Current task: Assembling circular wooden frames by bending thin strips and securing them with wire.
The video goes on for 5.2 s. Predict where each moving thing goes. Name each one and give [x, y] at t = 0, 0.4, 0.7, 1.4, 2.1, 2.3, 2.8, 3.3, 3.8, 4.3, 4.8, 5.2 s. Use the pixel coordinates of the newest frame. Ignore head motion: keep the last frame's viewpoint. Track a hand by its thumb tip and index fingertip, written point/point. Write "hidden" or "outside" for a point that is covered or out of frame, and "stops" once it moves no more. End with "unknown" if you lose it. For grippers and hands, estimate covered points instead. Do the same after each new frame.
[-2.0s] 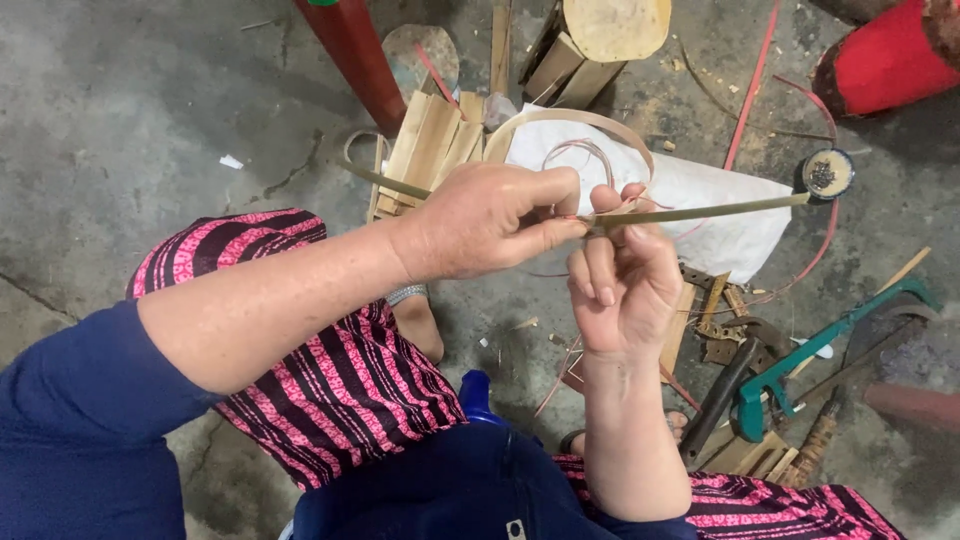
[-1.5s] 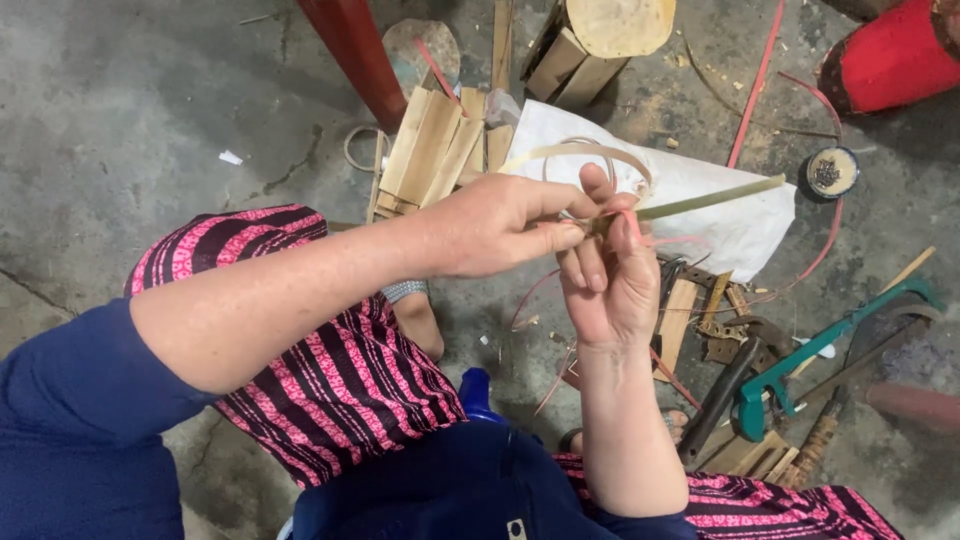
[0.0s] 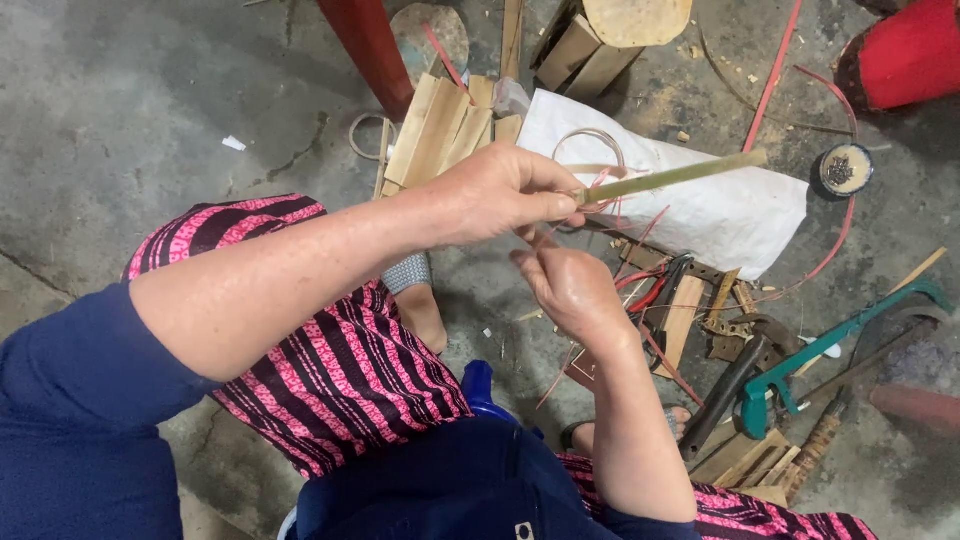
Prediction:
long green bamboo strip: [578, 198] [584, 181] [580, 180] [545, 137] [526, 138] [521, 139] [509, 140] [477, 152] [459, 182] [457, 196] stops
pale bamboo hoop: [555, 195] [569, 178] [560, 168] [524, 109] [497, 125] [490, 129] [473, 138] [491, 110] [507, 132] [508, 154] stops
thin pink tying strip: [615, 240] [637, 218] [675, 261] [574, 204] [501, 191] [446, 145] [459, 190] [391, 161] [390, 174] [404, 174] [409, 174] [413, 176]
left hand: [570, 208]/[591, 206] [581, 192]/[599, 193] [572, 196]/[588, 195] [529, 159]/[549, 153] unknown
right hand: [520, 259]/[536, 263] [641, 262]/[608, 184] [591, 214]/[580, 191] [545, 256]/[546, 249] [553, 255]/[544, 248] [559, 229]/[543, 219] [612, 268]/[596, 290] [593, 264]/[574, 242] [573, 232]/[567, 215] [597, 214]/[592, 223] [594, 208]/[586, 214] [603, 205]/[593, 221]

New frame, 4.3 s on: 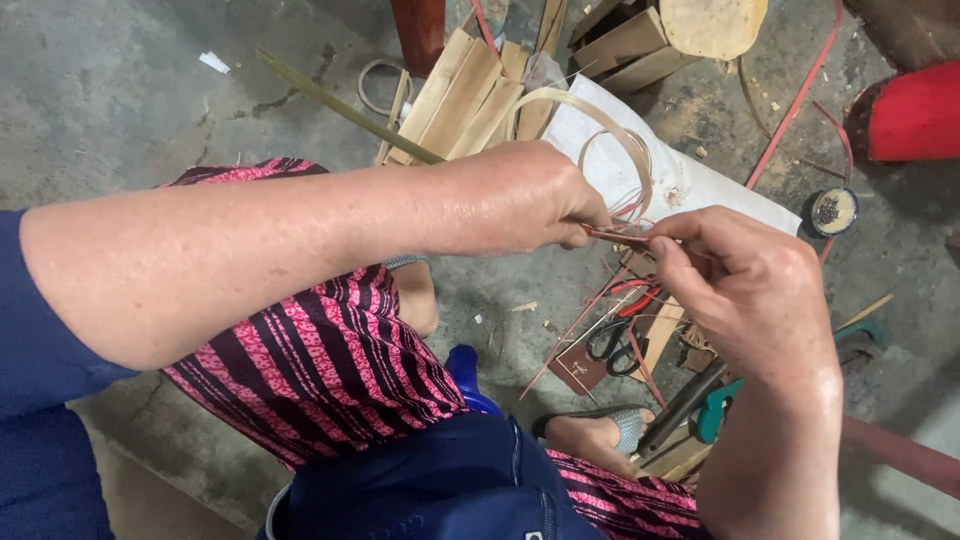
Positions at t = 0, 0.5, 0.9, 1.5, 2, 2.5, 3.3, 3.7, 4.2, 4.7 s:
long green bamboo strip: [510, 192] [510, 196] [509, 199] [510, 201] [513, 209] [511, 207] [499, 206] [501, 207] [501, 213] [508, 216]
pale bamboo hoop: [578, 158] [580, 161] [578, 165] [579, 171] [572, 190] [565, 186] [568, 179] [569, 175] [556, 182] [559, 192]
thin pink tying strip: [622, 235] [625, 235] [619, 234] [608, 238] [619, 241] [607, 235] [602, 234] [606, 235] [602, 236] [626, 241]
left hand: [578, 248]/[594, 243] [581, 253]/[597, 247] [580, 256]/[584, 252] [581, 259]/[565, 253] [580, 264]/[582, 265] [577, 258]/[560, 252] [580, 261]/[561, 259] [583, 254]/[609, 249] [571, 257]/[567, 262] [584, 258]/[570, 265]
right hand: [669, 245]/[661, 253] [668, 237]/[658, 242] [677, 236]/[665, 252] [640, 237]/[631, 239] [643, 238]/[642, 249] [651, 230]/[651, 247] [634, 241]/[632, 246] [633, 242]/[634, 252] [597, 236]/[607, 241] [622, 237]/[626, 235]

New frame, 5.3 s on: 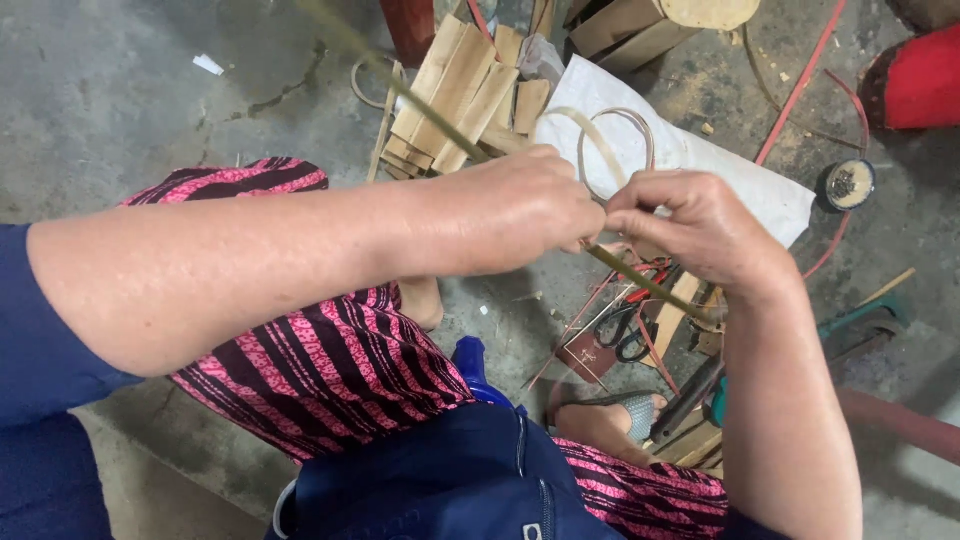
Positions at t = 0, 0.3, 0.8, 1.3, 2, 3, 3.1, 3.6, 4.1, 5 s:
long green bamboo strip: [502, 172] [500, 172] [516, 176] [469, 149] [477, 141] [471, 143] [470, 139] [499, 138] [522, 142] [514, 212]
pale bamboo hoop: [578, 172] [571, 176] [547, 192] [523, 150] [548, 151] [551, 171] [545, 163] [545, 148] [548, 149] [556, 202]
thin pink tying strip: [597, 243] [610, 256] [585, 207] [570, 216] [577, 227] [581, 208] [580, 198] [589, 169] [601, 172] [611, 215]
left hand: [563, 245]/[542, 255] [550, 251]/[614, 245] [573, 190]/[570, 204] [557, 176]/[551, 183] [563, 200]/[560, 199] [581, 196]/[592, 195] [583, 185]/[597, 181] [590, 160]/[609, 150] [601, 155]/[623, 144] [572, 290]/[620, 298]
right hand: [603, 221]/[604, 231] [583, 239]/[615, 260] [635, 230]/[628, 220] [582, 256]/[563, 250] [598, 176]/[586, 194] [601, 162]/[594, 186] [623, 146]/[617, 151] [591, 187]/[602, 191] [606, 197]/[614, 219] [604, 263]/[614, 294]

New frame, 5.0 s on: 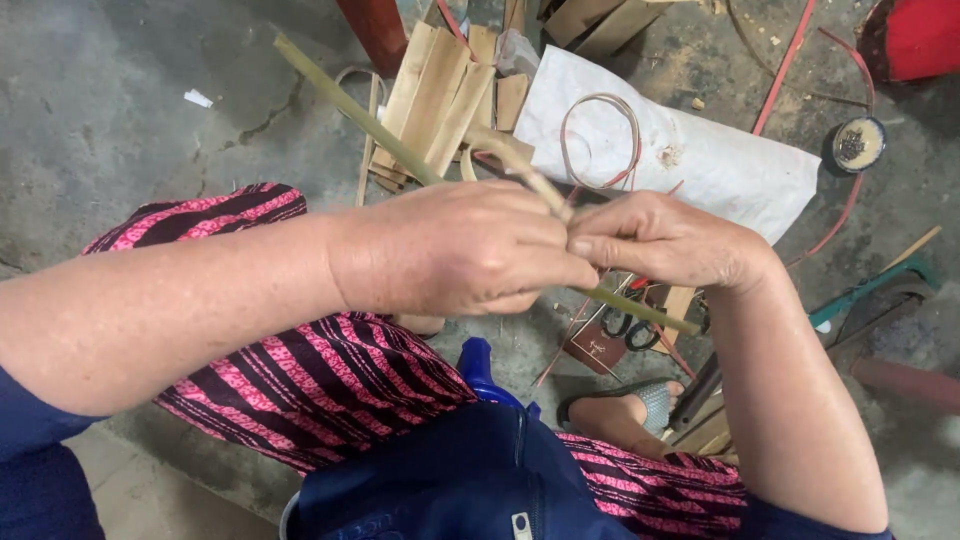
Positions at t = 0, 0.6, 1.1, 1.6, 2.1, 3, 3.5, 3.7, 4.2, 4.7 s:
long green bamboo strip: [473, 210] [459, 204] [489, 197] [464, 202] [441, 199] [455, 202] [486, 188] [485, 182] [479, 180] [484, 192]
pale bamboo hoop: [518, 195] [514, 197] [527, 187] [517, 202] [556, 168] [538, 191] [530, 196] [523, 195] [524, 191] [536, 218]
thin pink tying strip: [574, 202] [574, 205] [603, 219] [588, 243] [603, 215] [581, 236] [523, 273] [533, 183] [572, 219] [592, 236]
left hand: [541, 282]/[585, 286] [529, 280]/[578, 282] [563, 227]/[596, 215] [536, 238]/[579, 235] [550, 272]/[574, 277] [549, 243]/[575, 230] [539, 193]/[557, 194] [535, 187]/[560, 188] [543, 193]/[566, 183] [551, 213]/[563, 210]
right hand: [573, 252]/[591, 283] [576, 247]/[559, 237] [621, 241]/[612, 239] [620, 241]/[618, 214] [592, 277]/[572, 247] [583, 250]/[581, 241] [598, 246]/[637, 200] [591, 225]/[590, 203] [591, 255]/[569, 251] [630, 248]/[613, 242]

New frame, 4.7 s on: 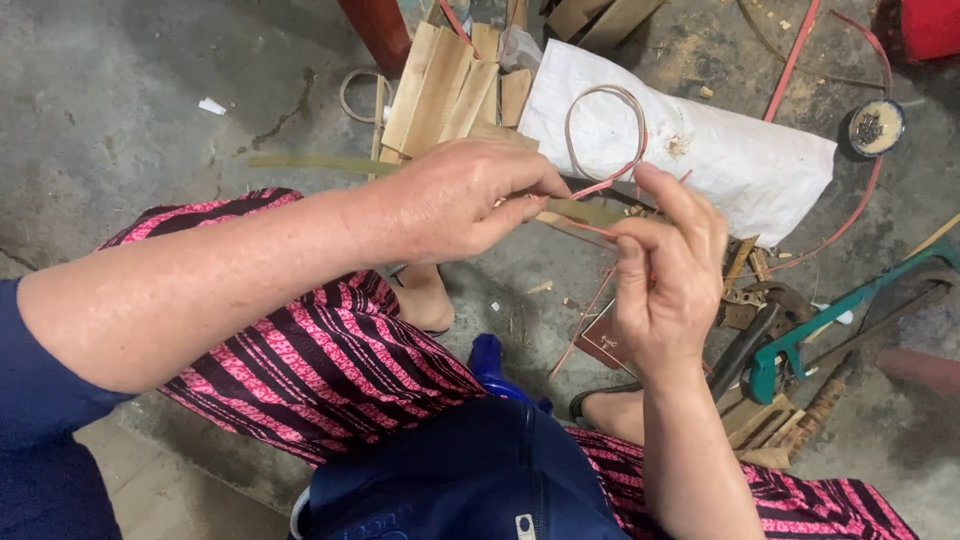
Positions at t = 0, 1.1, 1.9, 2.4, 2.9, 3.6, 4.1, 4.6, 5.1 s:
long green bamboo strip: [480, 186] [489, 216] [465, 183] [504, 205] [502, 130] [674, 100] [696, 122] [686, 140] [662, 148]
pale bamboo hoop: [533, 210] [526, 220] [528, 176] [525, 209] [552, 157] [728, 143] [729, 169] [719, 175] [700, 151]
thin pink tying strip: [588, 226] [590, 231] [550, 220] [551, 229] [586, 105] [774, 70] [771, 155] [792, 196] [764, 205]
left hand: [547, 205]/[559, 201] [533, 223]/[567, 222] [535, 231]/[533, 235] [548, 220]/[533, 242] [567, 115]/[546, 151] [756, 83]/[726, 130] [767, 118]/[728, 149] [765, 165]/[796, 146] [754, 195]/[758, 173]
right hand: [626, 237]/[610, 232] [616, 224]/[592, 227] [590, 209]/[577, 215] [565, 208]/[559, 227] [714, 179]/[701, 153] [690, 194]/[712, 134] [768, 192]/[738, 193] [866, 216]/[837, 201] [825, 217]/[825, 187]

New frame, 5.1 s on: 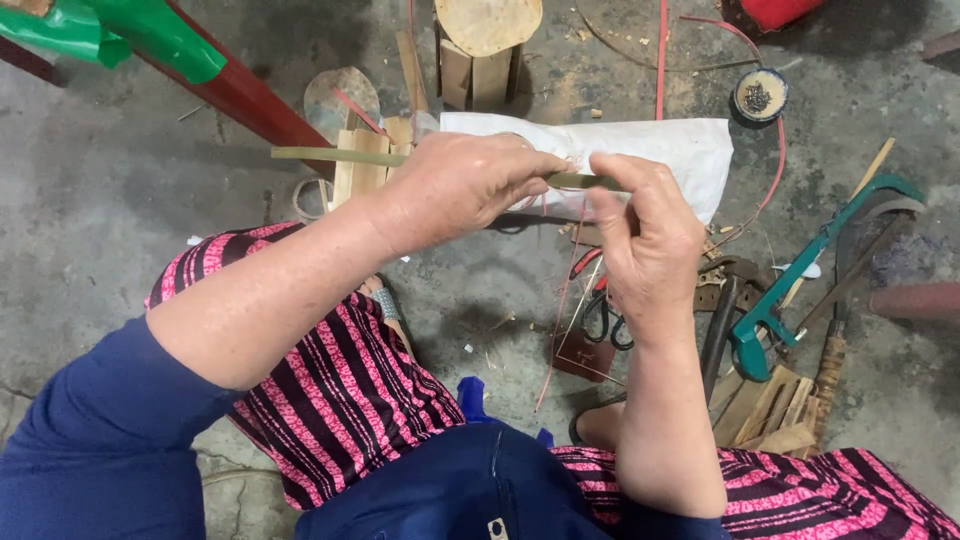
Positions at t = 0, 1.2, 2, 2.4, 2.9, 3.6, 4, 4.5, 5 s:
long green bamboo strip: [473, 168] [472, 172] [475, 175] [463, 165] [453, 170] [443, 86] [516, 169] [527, 179] [530, 180]
pale bamboo hoop: [502, 162] [520, 170] [528, 162] [531, 114] [528, 106] [506, 124] [559, 217] [560, 226] [559, 225]
thin pink tying strip: [562, 187] [565, 215] [575, 224] [571, 165] [577, 205] [723, 184] [560, 190] [586, 207] [588, 204]
left hand: [550, 183]/[563, 166] [555, 202]/[555, 193] [564, 207]/[560, 193] [538, 173]/[575, 173] [533, 191]/[573, 189] [486, 62]/[494, 72] [558, 152]/[564, 161] [572, 167]/[582, 173] [576, 169]/[590, 170]
right hand: [598, 182]/[594, 161] [582, 192]/[566, 178] [577, 203]/[569, 195] [649, 173]/[650, 160] [620, 194]/[600, 195] [910, 202]/[912, 193] [666, 166]/[657, 149] [596, 177]/[602, 168] [602, 182]/[606, 171]

